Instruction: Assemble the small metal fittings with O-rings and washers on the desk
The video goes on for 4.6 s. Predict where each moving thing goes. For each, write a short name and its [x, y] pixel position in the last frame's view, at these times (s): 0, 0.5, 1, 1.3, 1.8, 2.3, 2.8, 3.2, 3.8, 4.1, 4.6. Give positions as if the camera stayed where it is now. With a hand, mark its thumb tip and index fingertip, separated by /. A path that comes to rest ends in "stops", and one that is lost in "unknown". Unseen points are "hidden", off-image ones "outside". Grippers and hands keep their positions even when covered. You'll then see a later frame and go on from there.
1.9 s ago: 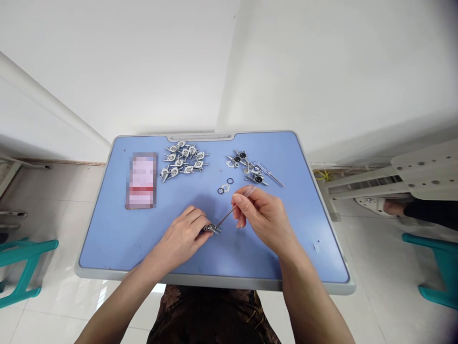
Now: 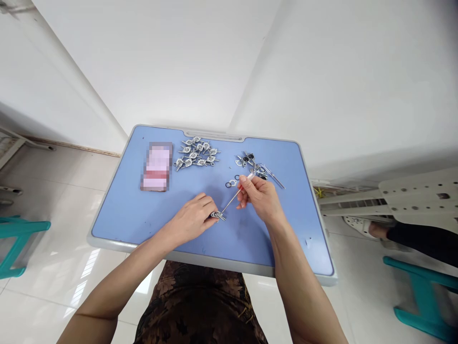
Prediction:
small screwdriver with clear and red handle: [239, 191] [237, 202] [238, 205] [237, 204] [235, 205] [234, 205] [235, 210] [236, 209] [236, 205] stops
right hand: [238, 175]/[240, 188] [238, 193]/[238, 203] [236, 201]/[234, 207] [232, 204]/[230, 210] [237, 203]/[228, 188] [232, 205]/[227, 191] [231, 212]/[229, 209] [244, 209]/[232, 209] [241, 206]/[226, 189] [231, 205]/[226, 192] [234, 207]/[223, 195]

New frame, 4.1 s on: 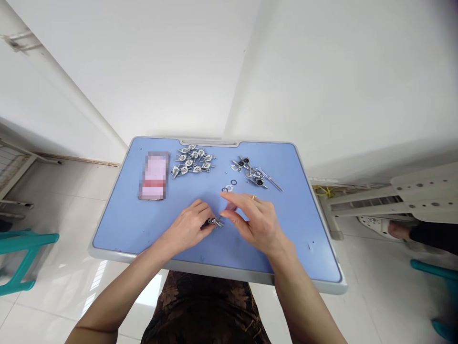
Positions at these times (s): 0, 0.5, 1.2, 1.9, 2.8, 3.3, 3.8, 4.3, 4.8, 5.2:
small screwdriver with clear and red handle: [228, 211] [226, 210] [228, 209] [257, 190] [268, 176] [264, 177] [259, 178] [243, 192] [241, 194] [240, 198]
left hand: [216, 223]/[213, 224] [216, 222]/[215, 223] [217, 223]/[214, 223] [216, 221]/[209, 218] [209, 224]/[230, 211] [209, 222]/[227, 211] [210, 222]/[228, 209] [215, 222]/[217, 217] [217, 222]/[216, 219] [215, 224]/[216, 222]
right hand: [225, 211]/[219, 198] [228, 213]/[216, 201] [227, 211]/[218, 199] [267, 182]/[269, 167] [272, 171]/[271, 159] [266, 172]/[262, 160] [273, 169]/[273, 162] [252, 178]/[250, 173] [248, 183]/[247, 178] [248, 185]/[246, 180]

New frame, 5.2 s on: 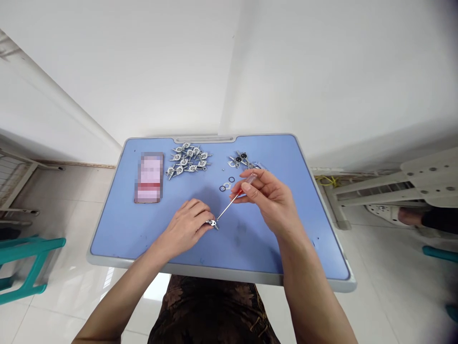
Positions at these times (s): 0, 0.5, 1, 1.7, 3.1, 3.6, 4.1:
right hand: [243, 183]/[242, 177] [237, 184]/[238, 180] [233, 184]/[234, 180] stops

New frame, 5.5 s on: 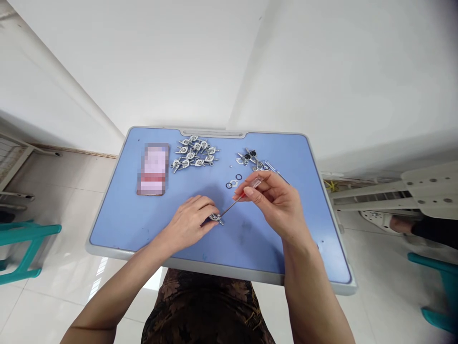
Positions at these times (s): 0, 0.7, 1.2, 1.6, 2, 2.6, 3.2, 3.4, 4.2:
small screwdriver with clear and red handle: [241, 197] [236, 203] [230, 205] [229, 205] [228, 194] [228, 192] [227, 197] [222, 195] [222, 195]
small metal fitting: [215, 218] [216, 217] [216, 217] [215, 214] [215, 205] [214, 200] stops
left hand: [219, 219]/[218, 217] [219, 219]/[218, 216] [219, 219]/[219, 216] [218, 217]/[219, 214] [219, 207]/[219, 203] [219, 203]/[217, 200] stops
right hand: [245, 187]/[247, 182] [241, 200]/[238, 193] [229, 207]/[220, 187] [226, 201]/[221, 187] [230, 181]/[227, 162] [228, 184]/[223, 166] [226, 187]/[217, 166] [226, 186]/[214, 163] [224, 185]/[213, 170]

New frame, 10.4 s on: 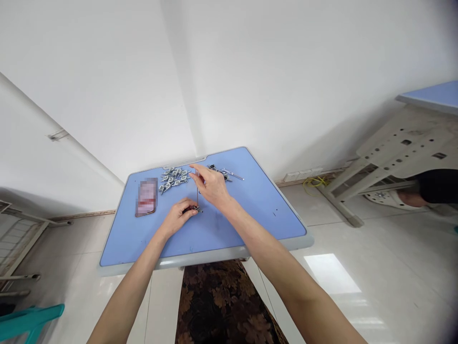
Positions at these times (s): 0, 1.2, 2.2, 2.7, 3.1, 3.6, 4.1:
right hand: [191, 174]/[188, 167] [195, 185]/[188, 184] [199, 184]/[193, 180] [200, 183]/[194, 178] [200, 182]/[194, 177] [199, 181]/[195, 176] [195, 189]/[187, 184]

